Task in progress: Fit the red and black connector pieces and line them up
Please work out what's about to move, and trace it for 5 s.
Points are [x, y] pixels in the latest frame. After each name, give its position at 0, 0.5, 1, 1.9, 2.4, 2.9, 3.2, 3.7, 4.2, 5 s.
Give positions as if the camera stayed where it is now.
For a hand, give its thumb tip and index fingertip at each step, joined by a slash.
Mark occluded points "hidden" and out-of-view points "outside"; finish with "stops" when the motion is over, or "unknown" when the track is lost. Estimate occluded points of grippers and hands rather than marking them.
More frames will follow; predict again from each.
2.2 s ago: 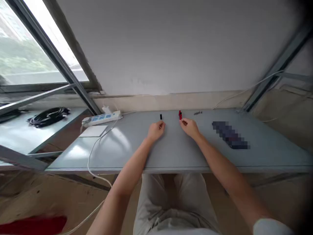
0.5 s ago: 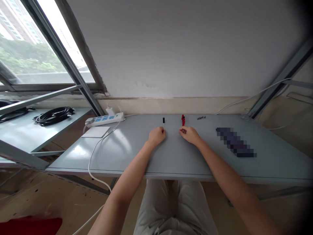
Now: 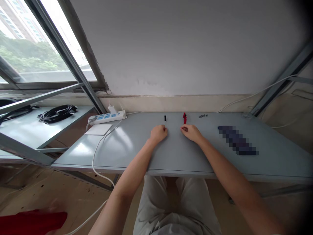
red connector piece: [185, 121] [185, 121] [184, 121] [177, 123] [178, 123] [178, 123] [180, 124] [176, 120] [169, 118] [168, 117]
left hand: [166, 130]/[165, 133] [180, 131]/[181, 123] [183, 123]/[184, 122] [175, 123]/[174, 123] [176, 123]/[175, 123] [176, 123]/[175, 124] [177, 124]/[177, 125] [163, 117]/[165, 119] [162, 118]/[164, 120] [184, 126]/[186, 118]
right hand: [182, 130]/[180, 130] [190, 127]/[192, 126] [188, 125]/[190, 124] [187, 126]/[188, 125] [186, 126]/[186, 126] [187, 126]/[186, 126] [183, 126]/[182, 124] [176, 124]/[176, 124] [168, 122]/[169, 122] [189, 125]/[189, 123]

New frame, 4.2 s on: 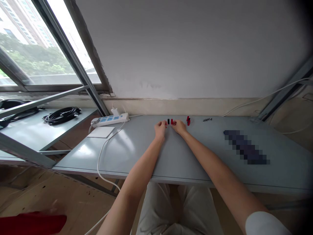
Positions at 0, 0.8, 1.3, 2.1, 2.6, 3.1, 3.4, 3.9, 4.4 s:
red connector piece: [188, 122] [188, 122] [188, 122] [181, 127] [180, 126] [181, 126] [184, 126] [183, 127] [183, 124]
left hand: [165, 122]/[167, 123] [187, 130]/[190, 122] [188, 125]/[189, 123] [179, 128]/[177, 128] [178, 127]/[175, 127] [179, 126]/[177, 127] [182, 127]/[180, 127] [180, 126]/[179, 126] [175, 123]/[175, 124]
right hand: [171, 125]/[172, 125] [193, 129]/[193, 127] [191, 132]/[191, 127] [190, 129]/[190, 126] [191, 125]/[191, 125] [190, 125]/[190, 126] [187, 126]/[187, 127] [184, 129]/[184, 128] [183, 128]/[183, 127]

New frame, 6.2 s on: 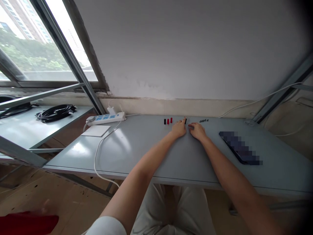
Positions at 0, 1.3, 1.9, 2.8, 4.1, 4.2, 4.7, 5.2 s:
black connector piece: [185, 121] [177, 127] [177, 126] [178, 127] [174, 120] stops
left hand: [184, 127]/[185, 117] [175, 128]/[174, 128] [175, 127]/[173, 127] [176, 126]/[174, 126] [164, 123]/[164, 123] [164, 123]/[165, 123] [167, 123]/[168, 123] [187, 130]/[186, 120]
right hand: [190, 128]/[188, 126] [188, 122]/[187, 121] [187, 123]/[187, 124] [181, 128]/[181, 127] [173, 124]/[174, 123] [174, 124]/[174, 123] [176, 125]/[177, 124] [190, 124]/[191, 123]

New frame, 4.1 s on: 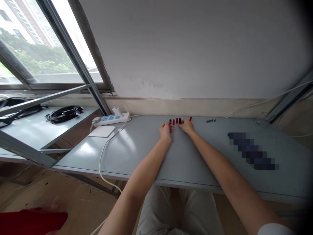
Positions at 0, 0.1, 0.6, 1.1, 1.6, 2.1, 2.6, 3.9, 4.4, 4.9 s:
red connector piece: [190, 119] [190, 119] [190, 119] [190, 119] [189, 121] [187, 123] [185, 126] [186, 129] [191, 123] [186, 120]
left hand: [170, 123]/[170, 123] [170, 123]/[170, 123] [173, 123]/[174, 124] [194, 130]/[193, 121] [192, 122]/[194, 120] [189, 128]/[190, 128] [183, 128]/[183, 128] [184, 129]/[184, 129] [176, 128]/[177, 129] [175, 128]/[176, 129]
right hand: [179, 125]/[179, 124] [179, 125]/[180, 124] [182, 126]/[183, 124] [196, 125]/[197, 124] [193, 123]/[194, 122] [191, 122]/[192, 121] [192, 128]/[190, 127] [190, 129]/[187, 127] [189, 126]/[189, 126] [184, 124]/[186, 124]

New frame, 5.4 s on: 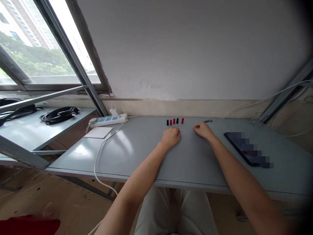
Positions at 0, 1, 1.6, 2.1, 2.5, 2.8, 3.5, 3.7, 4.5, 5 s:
red connector piece: [182, 121] [182, 121] [182, 121] [183, 120] [183, 123] [182, 130] [182, 130] [182, 130] [180, 130] [183, 132]
left hand: [180, 133]/[179, 135] [178, 132]/[178, 134] [177, 133]/[176, 134] [179, 132]/[178, 134] [180, 132]/[178, 130] [180, 129]/[179, 128] [180, 127]/[177, 130] [180, 127]/[177, 129] [178, 130]/[178, 129] [182, 131]/[179, 130]
right hand: [194, 128]/[194, 130] [194, 129]/[194, 130] [185, 125]/[186, 122] [181, 124]/[183, 123] [183, 128]/[184, 127] [183, 132]/[183, 132] [184, 132]/[184, 132] [185, 132]/[184, 132] [183, 132]/[182, 131] [181, 133]/[181, 134]

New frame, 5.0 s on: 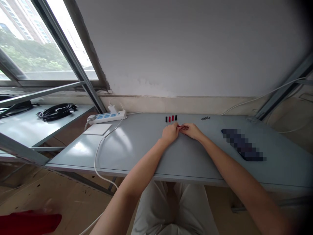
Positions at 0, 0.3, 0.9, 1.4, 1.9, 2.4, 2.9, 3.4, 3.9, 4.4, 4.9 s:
black connector piece: [176, 117] [176, 117] [176, 117] [176, 117] [176, 117] [176, 117] [176, 118] [175, 123] [182, 128] stops
red connector piece: [181, 128] [186, 118] stops
left hand: [180, 128]/[178, 127] [177, 127]/[176, 130] [181, 129]/[179, 132] [181, 130]/[179, 133] [181, 130]/[179, 133] [176, 129]/[173, 131] [174, 129]/[172, 130] [178, 124]/[175, 119] [179, 125]/[180, 126] stops
right hand: [179, 130]/[179, 130] [185, 120]/[186, 120] [185, 118]/[186, 118] [186, 119]/[186, 118] [188, 120]/[188, 119] [182, 124]/[183, 122] [175, 122]/[177, 120] [179, 125]/[178, 126] [184, 131]/[185, 131] [184, 130]/[184, 128] [183, 128]/[183, 127]

